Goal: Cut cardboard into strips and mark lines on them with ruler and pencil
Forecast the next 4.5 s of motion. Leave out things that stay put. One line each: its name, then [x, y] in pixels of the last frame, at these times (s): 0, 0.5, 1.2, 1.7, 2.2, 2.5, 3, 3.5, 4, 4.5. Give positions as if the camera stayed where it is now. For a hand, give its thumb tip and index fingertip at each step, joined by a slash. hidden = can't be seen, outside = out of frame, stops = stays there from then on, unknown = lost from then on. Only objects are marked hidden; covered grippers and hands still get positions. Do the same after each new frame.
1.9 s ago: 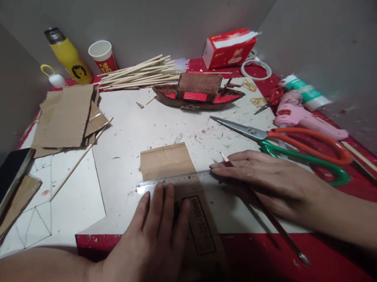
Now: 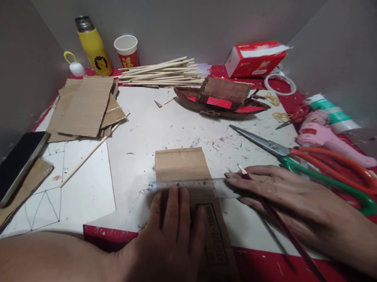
red pencil: [282, 223] [282, 221] [283, 221] [283, 223] [284, 225] [283, 223] [283, 223] [283, 223] [301, 173] [207, 152]
left hand: [216, 273]/[200, 207] [217, 273]/[200, 208] [205, 264]/[200, 207] [209, 264]/[201, 208] [213, 270]/[200, 208] [214, 268]/[200, 208] [215, 270]/[200, 207] [214, 266]/[200, 207] [211, 255]/[202, 206] [207, 249]/[200, 204]
right hand: [253, 194]/[228, 181] [253, 193]/[227, 180] [253, 191]/[229, 181] [252, 193]/[229, 179] [252, 191]/[227, 179] [250, 194]/[227, 179] [249, 194]/[227, 178] [247, 194]/[227, 178] [218, 177]/[205, 194] [164, 172]/[171, 183]

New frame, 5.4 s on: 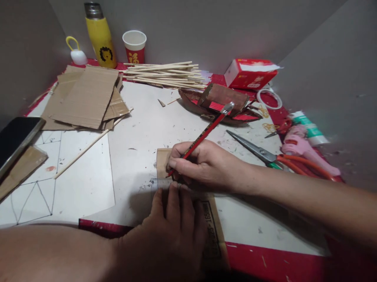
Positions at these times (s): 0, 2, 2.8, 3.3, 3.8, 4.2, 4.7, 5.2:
clear plastic ruler: [191, 190] [194, 195] [194, 197] [219, 163] [207, 196] [196, 189] [192, 185] [191, 186]
red pencil: [200, 139] [316, 222] [263, 226] [317, 225] [292, 230] [269, 221] [262, 217] [260, 218]
left hand: [213, 254]/[199, 203] [204, 251]/[200, 212] [200, 254]/[202, 212] unknown
right hand: [171, 164]/[177, 175] [245, 186]/[231, 179] [233, 206]/[222, 187] [258, 191]/[255, 168] [248, 206]/[238, 185] [233, 199]/[226, 180] [230, 194]/[224, 177] [231, 193]/[221, 177]

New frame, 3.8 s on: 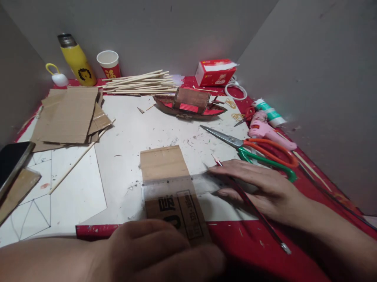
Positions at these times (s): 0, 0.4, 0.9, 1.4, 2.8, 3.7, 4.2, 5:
clear plastic ruler: [186, 186] [176, 183] [175, 180] [174, 181] [174, 180] [174, 181] [175, 182] [173, 185]
red pencil: [247, 201] [232, 198] [228, 196] [228, 197] [227, 196] [228, 196] [208, 178] [175, 149]
left hand: [184, 275]/[218, 269] [185, 228]/[176, 192] [185, 231]/[176, 193] [186, 228]/[176, 192] [186, 225]/[173, 191] [187, 225]/[173, 192] [184, 224]/[177, 191] [186, 220]/[176, 192]
right hand: [219, 189]/[207, 173] [208, 185]/[197, 170] [207, 182]/[196, 168] [208, 181]/[194, 168] stops

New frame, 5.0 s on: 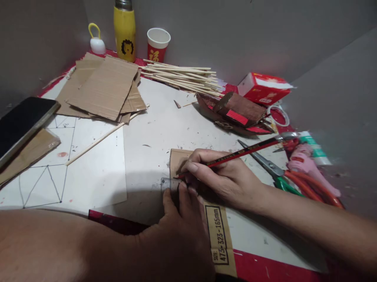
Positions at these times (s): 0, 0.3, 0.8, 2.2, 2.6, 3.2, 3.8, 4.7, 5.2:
clear plastic ruler: [200, 193] [200, 194] [201, 192] [202, 190] [202, 192] [219, 197] [280, 147] [233, 183] [232, 203]
red pencil: [236, 156] [223, 146] [240, 147] [311, 195] [345, 233] [288, 234] [368, 233] [317, 240] [312, 242]
cardboard strip with black print: [194, 219] [194, 219] [194, 219] [194, 219] [194, 219] [194, 219] [190, 214] [202, 218] [203, 222]
left hand: [211, 238]/[202, 202] [212, 236]/[204, 202] [210, 236]/[204, 200] [209, 238]/[205, 202] [207, 247]/[205, 205] [221, 219]/[211, 206] [178, 166]/[179, 149] [181, 160]/[182, 156] [210, 210]/[212, 199]
right hand: [186, 164]/[188, 179] [182, 160]/[186, 177] [194, 163]/[201, 179] [233, 181]/[239, 196] [262, 192]/[244, 184] [251, 215]/[245, 194] [306, 194]/[315, 165] [267, 213]/[259, 185] [263, 216]/[254, 193]

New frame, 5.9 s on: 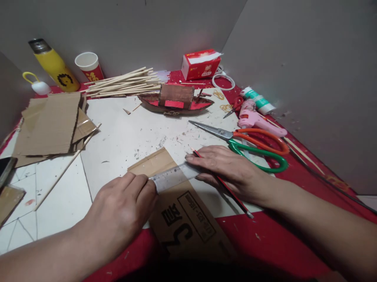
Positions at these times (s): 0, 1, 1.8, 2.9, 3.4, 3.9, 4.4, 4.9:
clear plastic ruler: [176, 175] [173, 174] [167, 178] stops
red pencil: [223, 183] [222, 172] [215, 176] [214, 179] [215, 179] [216, 179] [215, 180] [224, 171]
left hand: [153, 192]/[155, 192] [159, 231]/[157, 206] [162, 233]/[160, 210] [168, 238]/[162, 214] [168, 224]/[157, 198] [170, 226]/[158, 199] [177, 238]/[163, 193] [177, 239]/[168, 202]
right hand: [199, 177]/[185, 161] [209, 166]/[191, 155] [202, 172]/[185, 159] [203, 174]/[185, 161] [202, 173]/[184, 162] [202, 173]/[183, 163] [203, 172]/[184, 164] [200, 175]/[172, 170]

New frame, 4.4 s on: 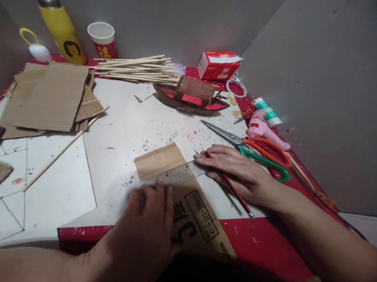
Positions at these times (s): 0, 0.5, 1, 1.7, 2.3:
red pencil: [227, 181] [268, 172] [223, 151] [219, 150] [218, 150]
left hand: [177, 235]/[168, 188] [178, 236]/[172, 198] [177, 233]/[172, 197] [177, 232]/[174, 195] [178, 233]/[171, 198]
right hand: [211, 172]/[197, 161] [230, 173]/[194, 165] [176, 161]/[179, 172] [175, 161]/[176, 174] [175, 161]/[175, 173]

